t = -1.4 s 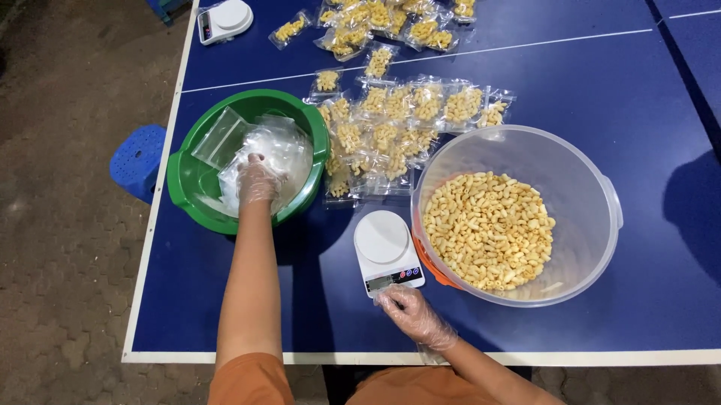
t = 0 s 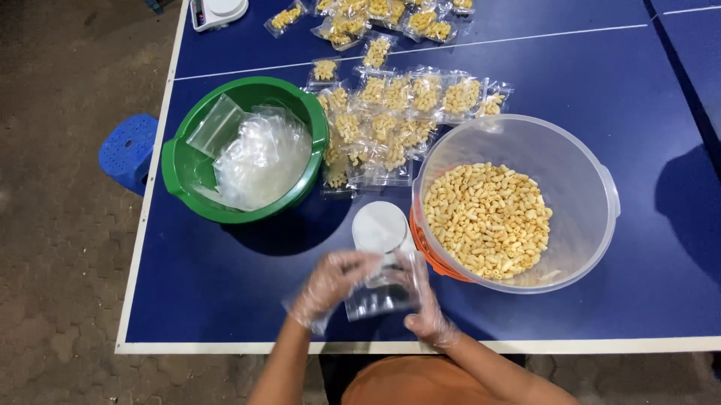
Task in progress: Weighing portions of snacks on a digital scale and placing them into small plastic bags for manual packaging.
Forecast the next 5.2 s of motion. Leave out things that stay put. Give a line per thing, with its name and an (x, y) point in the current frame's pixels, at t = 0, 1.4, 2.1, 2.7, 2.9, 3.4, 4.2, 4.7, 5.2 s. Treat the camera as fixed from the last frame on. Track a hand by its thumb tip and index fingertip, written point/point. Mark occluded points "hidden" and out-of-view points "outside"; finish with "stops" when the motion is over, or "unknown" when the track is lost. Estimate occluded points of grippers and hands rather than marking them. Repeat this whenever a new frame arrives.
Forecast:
small clear plastic zip bag: (382, 288) (371, 275) (374, 291) (360, 318) (358, 318) (316, 285) (315, 271) (318, 264) (353, 240)
left hand: (379, 264)/(388, 260) (366, 270)/(363, 248) (385, 300)/(383, 280) (379, 328)/(361, 323) (378, 332)/(355, 324) (334, 289)/(319, 278) (330, 276)/(315, 270) (332, 268)/(317, 263) (369, 244)/(355, 233)
right hand: (407, 322)/(418, 253) (375, 301)/(368, 277) (372, 299)/(368, 295) (369, 329)/(356, 327) (363, 331)/(354, 333) (383, 339)/(372, 325) (498, 248)/(487, 259) (498, 230)/(498, 229) (479, 203)/(476, 194)

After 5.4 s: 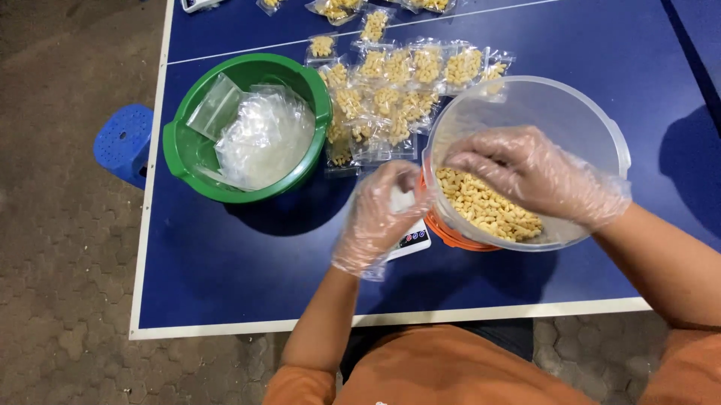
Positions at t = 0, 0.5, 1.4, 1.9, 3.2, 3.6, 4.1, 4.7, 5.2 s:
small clear plastic zip bag: (403, 196) (422, 207) (326, 258) (341, 210) (375, 164) (385, 182) (389, 188) (384, 186) (381, 167)
left hand: (435, 192)/(419, 177) (454, 212)/(440, 176) (335, 249)/(323, 243) (356, 198)/(339, 195) (395, 167)/(390, 147) (412, 189)/(405, 187) (421, 199)/(415, 194) (409, 195)/(408, 182) (404, 174)/(404, 153)
right hand: (458, 169)/(445, 157) (440, 216)/(414, 173) (500, 237)/(468, 212) (499, 221)/(491, 218) (407, 120)/(412, 123) (383, 171)/(383, 158) (382, 181)/(392, 170) (375, 191)/(378, 173) (383, 124)/(374, 131)

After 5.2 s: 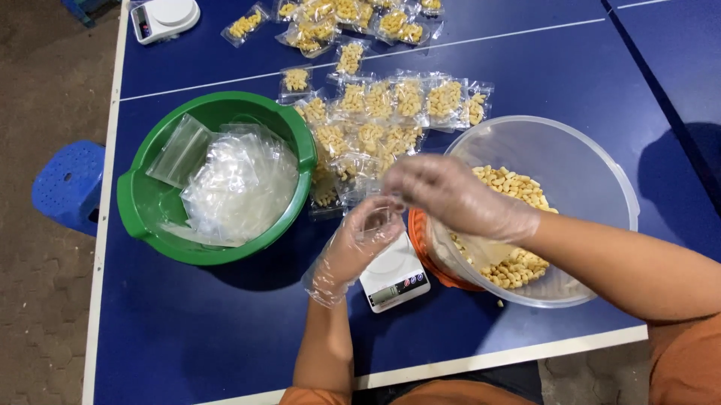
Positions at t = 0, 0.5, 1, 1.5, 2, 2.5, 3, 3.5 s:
small clear plastic zip bag: (380, 222) (377, 218) (391, 220) (383, 218) (384, 234) (373, 241) (329, 288) (336, 327)
left hand: (407, 230)/(403, 205) (406, 220)/(396, 202) (424, 228)/(407, 199) (411, 222)/(395, 196) (417, 248)/(404, 225) (411, 245)/(391, 198) (361, 291)/(349, 254) (348, 321)/(336, 305)
right hand: (385, 181)/(373, 187) (398, 181)/(385, 197) (402, 167)/(381, 186) (394, 191)/(374, 183) (394, 236)/(361, 212) (386, 274)/(338, 213) outside (445, 345)/(439, 320)

